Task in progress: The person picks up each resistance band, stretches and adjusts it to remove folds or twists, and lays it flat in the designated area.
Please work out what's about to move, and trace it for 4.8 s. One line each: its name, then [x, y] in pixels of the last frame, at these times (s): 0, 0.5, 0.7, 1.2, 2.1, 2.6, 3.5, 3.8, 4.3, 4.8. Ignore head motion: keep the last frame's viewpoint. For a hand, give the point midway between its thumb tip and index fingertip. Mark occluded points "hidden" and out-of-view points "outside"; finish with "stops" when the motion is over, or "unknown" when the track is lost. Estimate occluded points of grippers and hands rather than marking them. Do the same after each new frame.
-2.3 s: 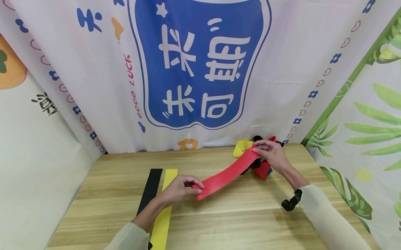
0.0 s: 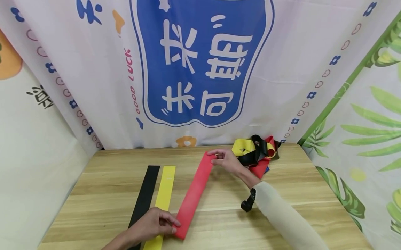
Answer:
red resistance band: [195, 193] [192, 198] [190, 199] [187, 200] [185, 203] [184, 203] [185, 204] [186, 203] [184, 197] [184, 197]
left hand: [173, 228] [173, 237] [172, 239] [170, 240] [171, 242] [171, 242] [171, 241] [172, 233] [182, 214] [192, 198]
right hand: [203, 158] [195, 161] [192, 162] [188, 164] [181, 167] [181, 168] [180, 169] [182, 167] [190, 163] [199, 161]

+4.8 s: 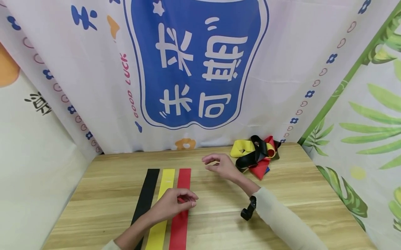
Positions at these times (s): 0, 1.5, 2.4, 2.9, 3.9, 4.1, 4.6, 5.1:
black resistance band: [253, 156] [250, 158] [252, 157] [252, 156] [252, 156] [252, 156] [248, 157] [244, 161]
left hand: [191, 201] [224, 169] [239, 166] [241, 167] [240, 169] [237, 167] [226, 163] [220, 163]
right hand: [198, 163] [246, 155] [259, 150] [260, 151] [260, 151] [260, 151] [262, 152] [262, 155]

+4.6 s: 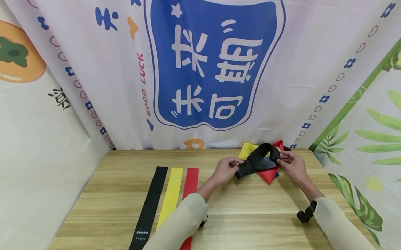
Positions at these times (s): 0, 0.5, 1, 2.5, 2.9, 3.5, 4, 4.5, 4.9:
black resistance band: [258, 160] [253, 163] [252, 164] [247, 168] [247, 168] [246, 170] [245, 172] [243, 176] [242, 179]
left hand: [235, 165] [228, 165] [228, 167] [221, 164] [218, 164] [213, 165] [211, 169] [210, 175] [207, 183]
right hand: [272, 156] [271, 158] [269, 161] [267, 165] [268, 165] [270, 163] [269, 164] [266, 163] [263, 164]

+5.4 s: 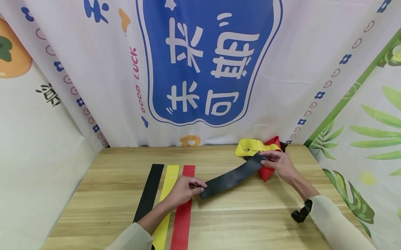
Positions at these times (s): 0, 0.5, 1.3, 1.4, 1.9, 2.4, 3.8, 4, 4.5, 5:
black resistance band: [234, 178] [229, 179] [220, 183] [218, 184] [214, 187] [208, 192] [201, 205] stops
left hand: [200, 188] [197, 199] [198, 212] [197, 214] [195, 222] [195, 229] [190, 239] [190, 240] [190, 242] [191, 233]
right hand: [254, 158] [247, 154] [231, 152] [229, 152] [219, 151] [210, 154] [197, 166] [197, 167] [197, 168] [200, 168]

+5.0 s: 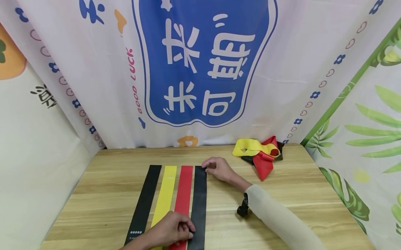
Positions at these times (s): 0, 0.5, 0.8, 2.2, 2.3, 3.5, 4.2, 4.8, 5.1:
black resistance band: [199, 206] [193, 223] stops
left hand: [189, 233] [191, 215] [192, 206] [214, 163] [215, 161] [236, 154] [237, 154] [235, 154] [232, 152]
right hand: [198, 168] [208, 167] [213, 167] [256, 151] [257, 150] [266, 150] [267, 151] stops

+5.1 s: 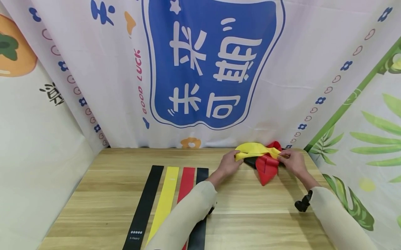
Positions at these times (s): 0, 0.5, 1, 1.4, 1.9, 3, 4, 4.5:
yellow resistance band: [257, 150] [254, 151] [253, 150] [251, 152] [247, 153] [242, 155] [241, 152] [242, 158]
left hand: [235, 155] [229, 151] [226, 148] [222, 147] [219, 144] [213, 144] [216, 149] [218, 155]
right hand: [272, 157] [275, 156] [274, 156] [271, 159] [266, 160] [258, 161] stops

